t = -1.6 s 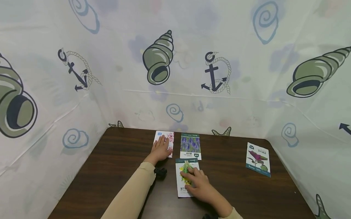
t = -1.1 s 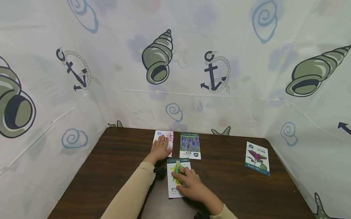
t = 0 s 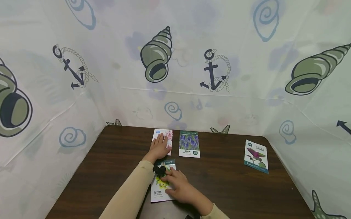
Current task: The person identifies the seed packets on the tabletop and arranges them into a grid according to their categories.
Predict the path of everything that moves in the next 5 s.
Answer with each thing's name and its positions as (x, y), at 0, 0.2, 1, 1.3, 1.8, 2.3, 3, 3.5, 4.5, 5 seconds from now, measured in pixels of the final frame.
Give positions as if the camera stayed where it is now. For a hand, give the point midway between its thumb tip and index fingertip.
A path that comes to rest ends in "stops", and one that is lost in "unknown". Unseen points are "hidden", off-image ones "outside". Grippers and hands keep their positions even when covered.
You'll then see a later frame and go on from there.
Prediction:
right hand: (159, 184) (161, 181) (159, 183) (159, 183) (160, 182) (175, 170) (194, 156) (213, 151) (241, 152) (240, 154)

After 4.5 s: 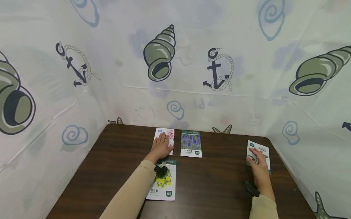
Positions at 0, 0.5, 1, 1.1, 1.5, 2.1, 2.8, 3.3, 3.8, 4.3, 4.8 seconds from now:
magenta flower seed packet: (258, 157) (258, 157) (256, 157) (253, 157) (248, 157) (247, 160) (243, 167) (240, 171) (236, 173) (229, 178) (225, 181)
right hand: (243, 153) (242, 154) (241, 155) (241, 155) (240, 156) (238, 159) (233, 166) (231, 170) (227, 173) (220, 174) (215, 177)

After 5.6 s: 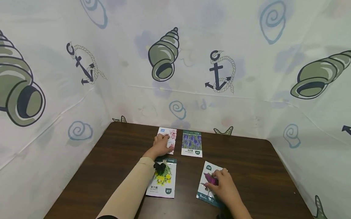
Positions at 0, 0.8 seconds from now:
magenta flower seed packet: (212, 184) (194, 181)
right hand: (203, 181) (187, 182)

